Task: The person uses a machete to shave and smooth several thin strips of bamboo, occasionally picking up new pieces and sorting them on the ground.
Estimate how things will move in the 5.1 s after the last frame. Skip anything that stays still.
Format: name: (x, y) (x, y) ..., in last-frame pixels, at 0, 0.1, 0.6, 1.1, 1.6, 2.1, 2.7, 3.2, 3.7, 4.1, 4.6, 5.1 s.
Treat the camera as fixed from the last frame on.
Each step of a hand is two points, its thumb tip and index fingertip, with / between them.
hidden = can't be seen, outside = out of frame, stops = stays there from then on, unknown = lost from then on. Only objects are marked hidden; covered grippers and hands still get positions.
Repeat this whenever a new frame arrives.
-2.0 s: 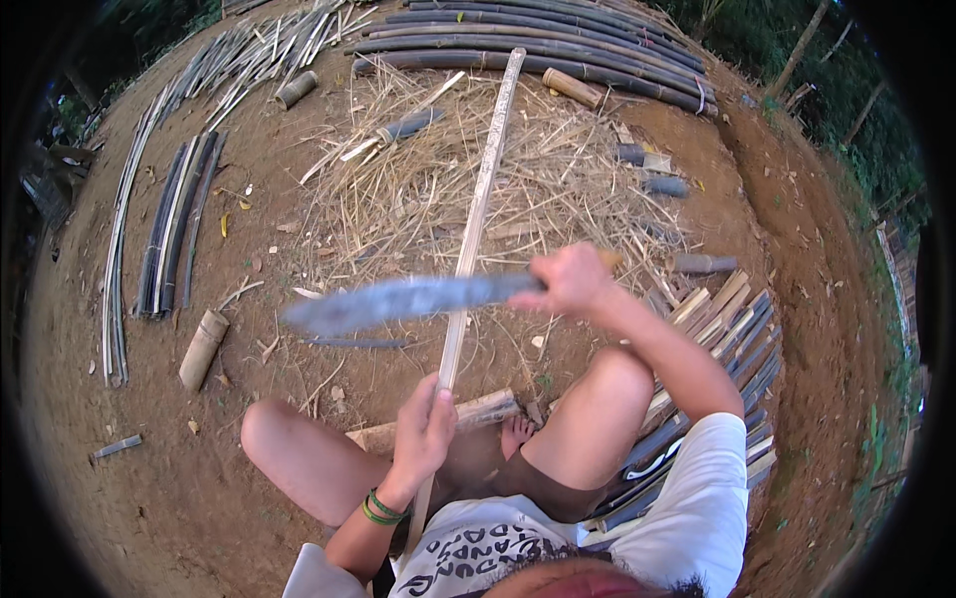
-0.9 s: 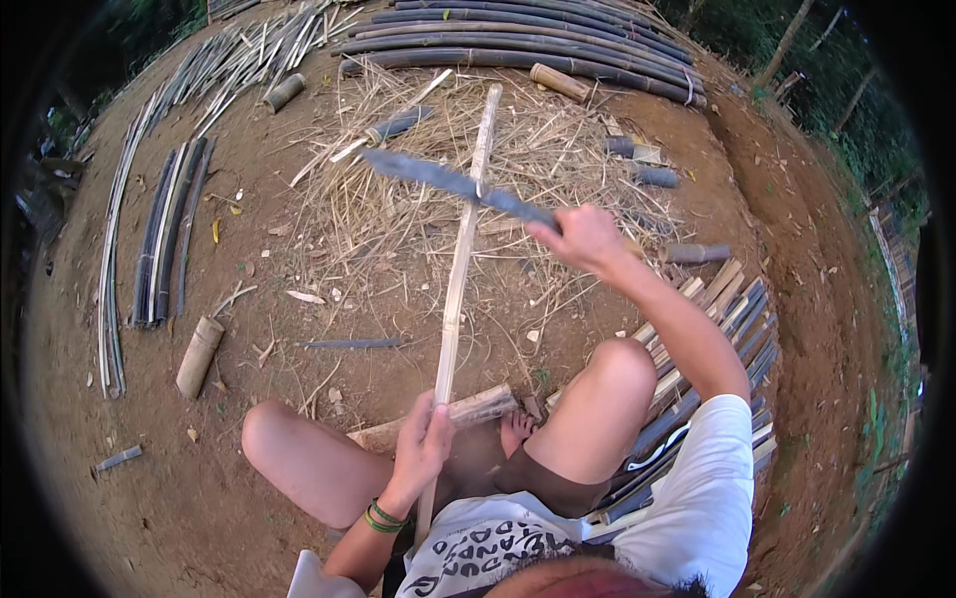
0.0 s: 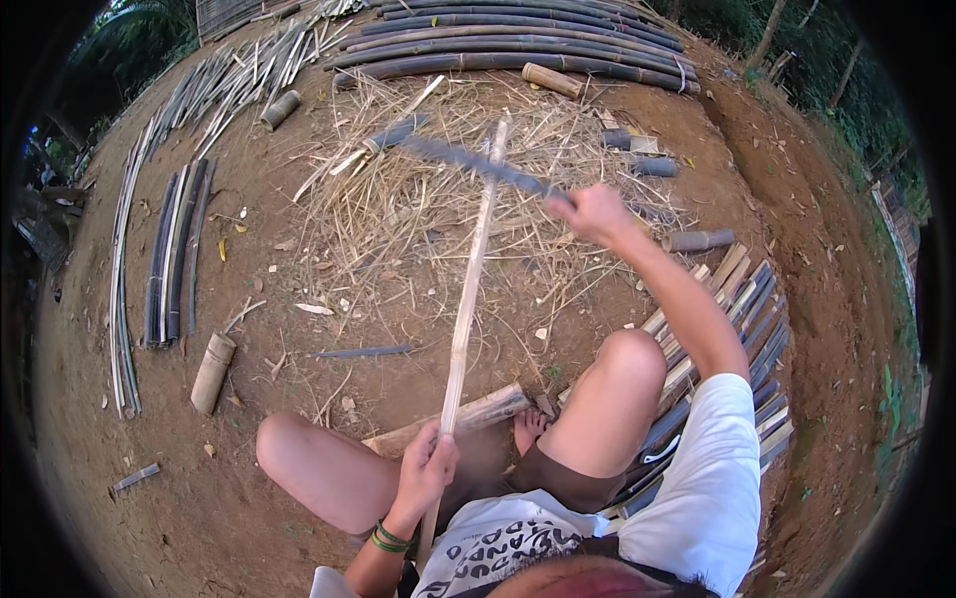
machete with wooden handle: (505, 175) (480, 251) (464, 251) (444, 252) (427, 338) (449, 299) (461, 239) (445, 289) (442, 274) (476, 154) (462, 175) (478, 211)
long flat bamboo strip: (468, 303) (463, 303) (442, 310) (462, 295) (482, 291) (472, 284) (454, 282) (462, 275) (454, 278) (458, 296) (454, 296) (455, 308)
left hand: (449, 436)/(457, 434) (449, 441)/(456, 439) (431, 447)/(440, 449) (441, 389)/(461, 399) (451, 362)/(475, 390) (451, 371)/(463, 408) (458, 384)/(454, 401) (464, 400)/(455, 412) (459, 402)/(452, 416) (459, 418)/(451, 433) (456, 423)/(447, 436) (456, 443)/(447, 455)
right hand: (547, 207)/(578, 218) (539, 231)/(572, 227) (628, 156)/(629, 187) (515, 273)/(542, 264) (496, 344)/(526, 312) (520, 287)/(554, 274) (521, 273)/(558, 264) (519, 293)/(551, 274) (506, 276)/(541, 255) (528, 215)/(563, 217) (531, 205)/(561, 205) (545, 205)/(570, 197)

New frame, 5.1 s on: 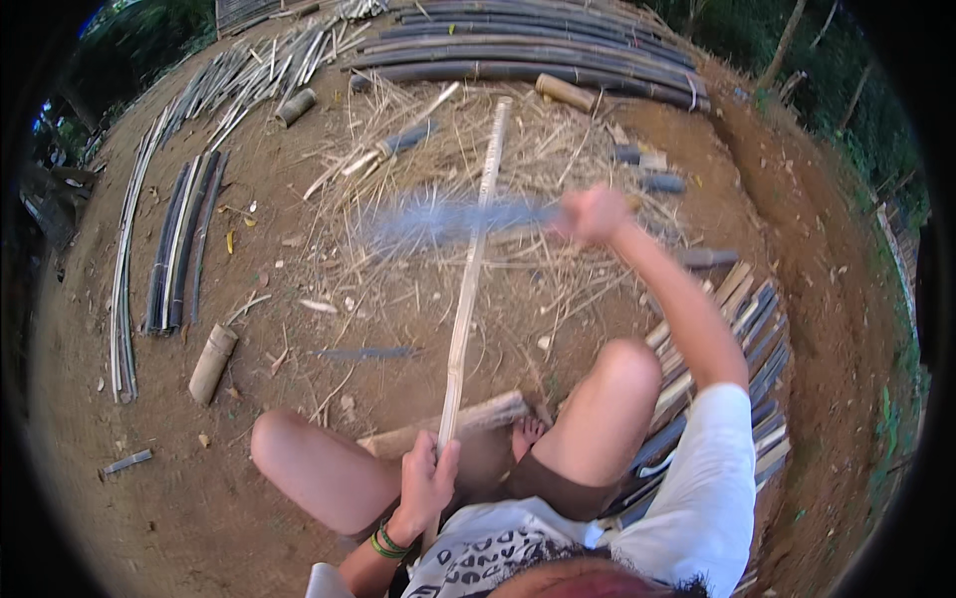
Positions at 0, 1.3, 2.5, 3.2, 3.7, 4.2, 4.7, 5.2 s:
machete with wooden handle: (490, 218) (481, 181) (596, 119) (556, 151) (641, 153) (734, 216) (806, 139) (434, 231)
long flat bamboo strip: (463, 311) (473, 295) (467, 300) (486, 301) (410, 312) (390, 314) (376, 300) (394, 303)
thin bamboo sliver: hidden hidden hidden hidden hidden (715, 184) (650, 109) hidden
left hand: (455, 444)/(445, 457) (464, 415)/(453, 429) (451, 435)/(445, 449) (463, 406)/(460, 421) (409, 363)/(418, 382) (385, 302)/(396, 318) (368, 305)/(384, 320) (382, 312)/(403, 321)
right hand: (556, 215)/(581, 210) (529, 235)/(556, 234) (602, 152)/(590, 188) (526, 198)/(532, 210) (557, 221)/(575, 235) (645, 215)/(658, 238) (764, 110)/(760, 134) (516, 263)/(523, 258)

